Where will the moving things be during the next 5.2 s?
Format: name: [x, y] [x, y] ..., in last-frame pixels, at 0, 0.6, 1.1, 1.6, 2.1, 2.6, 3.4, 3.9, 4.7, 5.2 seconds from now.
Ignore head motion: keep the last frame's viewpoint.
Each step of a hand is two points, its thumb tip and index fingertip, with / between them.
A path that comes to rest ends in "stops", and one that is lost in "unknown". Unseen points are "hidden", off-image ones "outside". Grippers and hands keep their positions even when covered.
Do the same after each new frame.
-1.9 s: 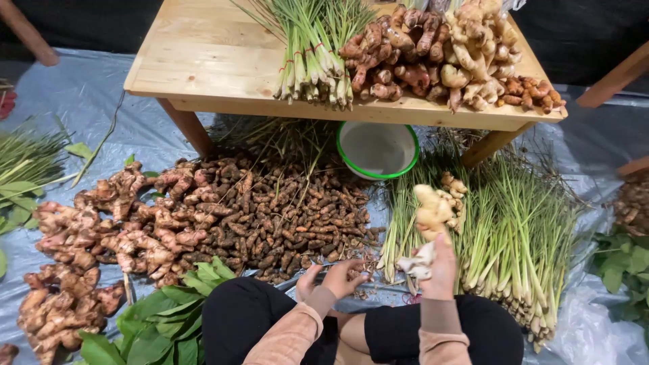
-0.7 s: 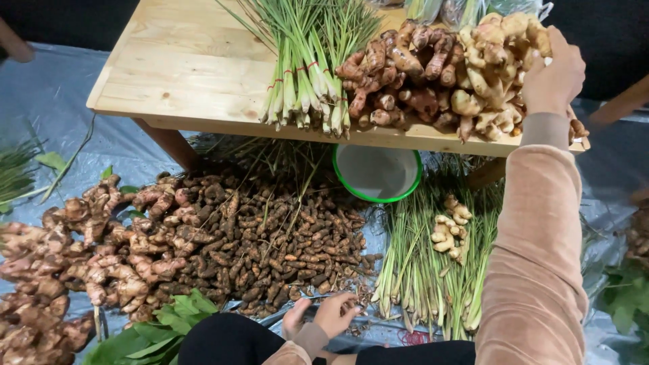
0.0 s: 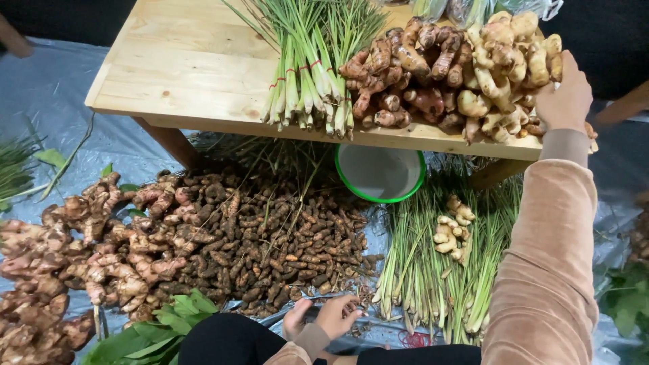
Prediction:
small branched pale ginger root: [461, 249] [461, 249] [461, 249] [461, 249] [461, 249] [458, 238] [411, 260] [319, 292] [326, 303] [320, 303]
small white cloth: hidden hidden hidden [524, 227] hidden hidden [430, 291] [357, 320] [353, 309] [357, 329]
left hand: [358, 313]/[360, 301] [359, 314]/[361, 302] [358, 313]/[360, 300] [352, 304]/[348, 312] [346, 317]/[345, 316] [352, 309]/[351, 306] [353, 312]/[362, 301] [304, 281]/[314, 268] [319, 286]/[323, 271] [312, 284]/[319, 269]
right hand: [551, 89]/[565, 53] [560, 91]/[573, 50] [567, 86]/[587, 49] [516, 223]/[517, 212] [464, 272]/[463, 264] [445, 253]/[453, 251] [437, 263]/[431, 255] [360, 297]/[363, 281] [365, 306]/[350, 296] [340, 316]/[340, 303]

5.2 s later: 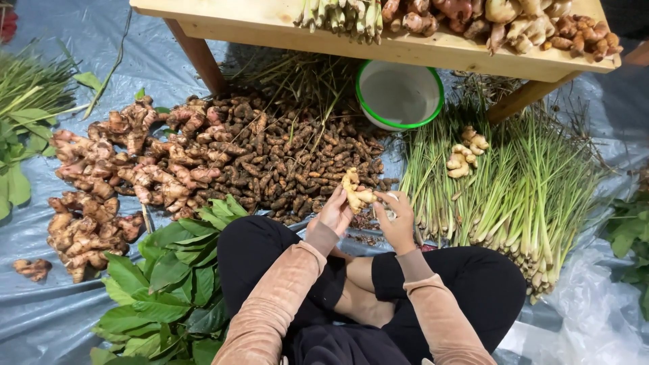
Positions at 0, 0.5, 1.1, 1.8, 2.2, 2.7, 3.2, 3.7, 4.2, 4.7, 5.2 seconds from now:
small branched pale ginger root: [356, 194] [355, 194] [357, 196] [365, 201] [355, 195] [364, 198] [366, 198] [367, 199] [367, 198] [363, 198] [371, 206]
small white cloth: [389, 213] [381, 213] [385, 212] [388, 216] [380, 219] [386, 213] [388, 213] [391, 215] [388, 220] [385, 205] [406, 201]
left hand: [344, 190]/[350, 179] [344, 192]/[350, 180] [344, 193]/[349, 182] [349, 192]/[354, 182] [343, 191]/[349, 182] [357, 199]/[360, 197] [358, 200]/[364, 200] [361, 201]/[366, 198] [360, 201]/[362, 195] [362, 204]/[356, 188] [369, 207]/[369, 197]
right hand: [375, 202]/[375, 191] [376, 204]/[377, 196] [364, 211]/[376, 196] [383, 201]/[383, 199] [386, 196]/[378, 203] [370, 203]/[376, 201] [374, 203]/[378, 199] [382, 200]/[380, 201] [389, 196]/[387, 201] [383, 199]/[375, 187] [420, 199]/[421, 183]

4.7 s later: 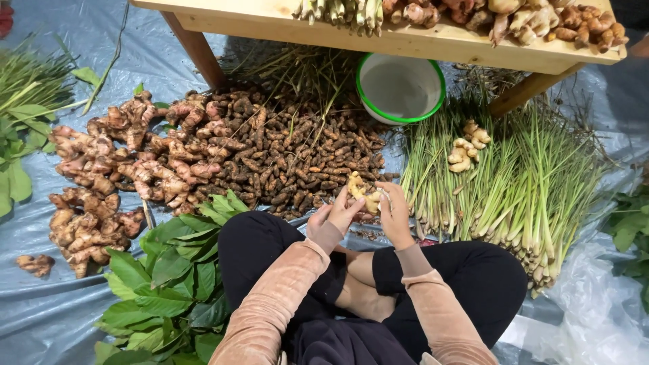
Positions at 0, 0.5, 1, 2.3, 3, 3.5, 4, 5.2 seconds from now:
small branched pale ginger root: [363, 194] [371, 202] [380, 213] [365, 189] [359, 190] [367, 206] [363, 194] [370, 198]
small white cloth: [384, 201] [406, 197] [399, 198] [397, 201] [364, 204] [379, 188] [367, 202] [388, 215]
left hand: [362, 200]/[355, 185] [369, 203]/[368, 193] [373, 211]/[379, 203] [356, 192]/[365, 186] [342, 190]/[353, 189] [352, 188]/[360, 194] [329, 199]/[340, 192] [359, 193]/[366, 189]
right hand: [383, 194]/[375, 183] [420, 194]/[421, 178] [418, 187]/[404, 181] [408, 191]/[406, 180] [359, 215]/[350, 221] [387, 201]/[377, 186] [377, 211]/[367, 206] [402, 193]/[400, 183]

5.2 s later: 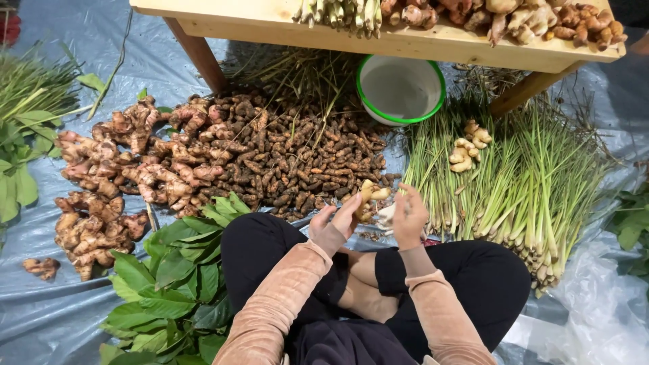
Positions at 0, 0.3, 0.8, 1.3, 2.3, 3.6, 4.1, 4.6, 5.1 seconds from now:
small branched pale ginger root: [370, 198] [373, 198] [385, 208] [377, 198] [376, 201] [376, 198] [378, 199] stops
small white cloth: [388, 215] [412, 198] [408, 199] [399, 210] [399, 212] [401, 211] [398, 214] [401, 215] [403, 212]
left hand: [360, 193]/[367, 189] [362, 196]/[370, 191] [375, 206]/[379, 193] [375, 208]/[376, 191] [374, 208]/[377, 191] [374, 207]/[377, 191] [374, 207]/[376, 190] [372, 210]/[377, 193] [375, 212]/[378, 196]
right hand: [402, 193]/[400, 183] [429, 191]/[425, 177] [428, 189]/[413, 186] [383, 199]/[391, 194] [386, 198]/[391, 197] [386, 197]/[391, 195] [391, 197]/[391, 199] stops

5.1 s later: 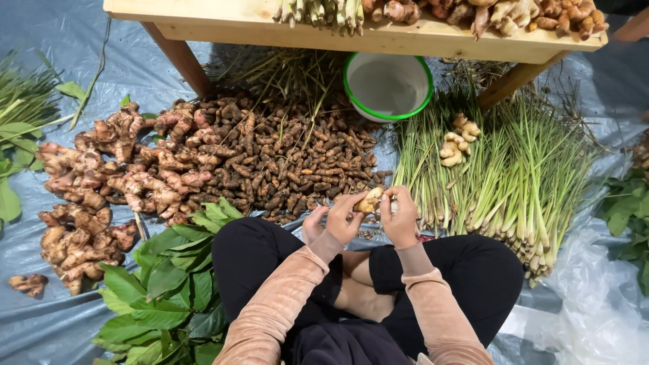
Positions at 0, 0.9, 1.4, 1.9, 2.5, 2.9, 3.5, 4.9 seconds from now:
small branched pale ginger root: [370, 200] [365, 202] [360, 197] [363, 197] [361, 200] stops
small white cloth: [392, 209] [385, 223] [389, 221] [387, 215] [386, 217] [390, 216] [385, 224] [386, 212]
left hand: [365, 211]/[367, 194] [362, 208]/[371, 199] [352, 203]/[359, 189] [357, 201]/[357, 188] stops
right hand: [385, 195]/[384, 196] [389, 191]/[386, 191] [385, 194]/[393, 190] [379, 196]/[379, 187] [373, 200]/[373, 196] [373, 201]/[374, 197] [375, 202]/[375, 201] [369, 199]/[370, 196]

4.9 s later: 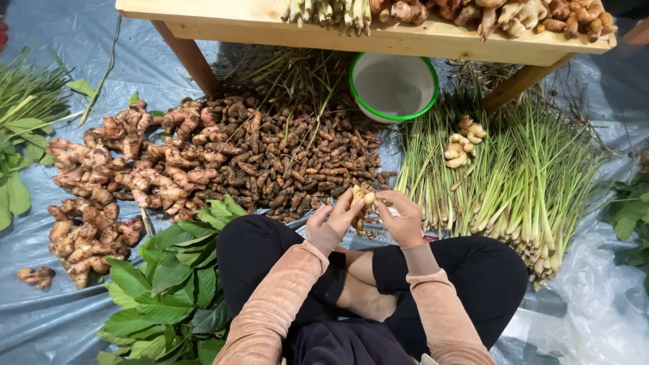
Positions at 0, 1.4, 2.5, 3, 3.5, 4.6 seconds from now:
small branched pale ginger root: [362, 201] [354, 185] [367, 211] [354, 198] [363, 198] [358, 195]
small white cloth: [391, 213] [389, 219] [406, 200] [359, 212] [395, 206] [360, 216]
left hand: [362, 201]/[364, 190] [349, 186]/[345, 172] [353, 192]/[368, 191] [333, 183]/[358, 181] [352, 190]/[358, 179] [332, 193]/[351, 193]
right hand: [374, 200]/[375, 197] [380, 194]/[381, 189] [372, 196]/[367, 187] [366, 211]/[361, 213] [391, 204]/[390, 193] [353, 223]/[357, 211]

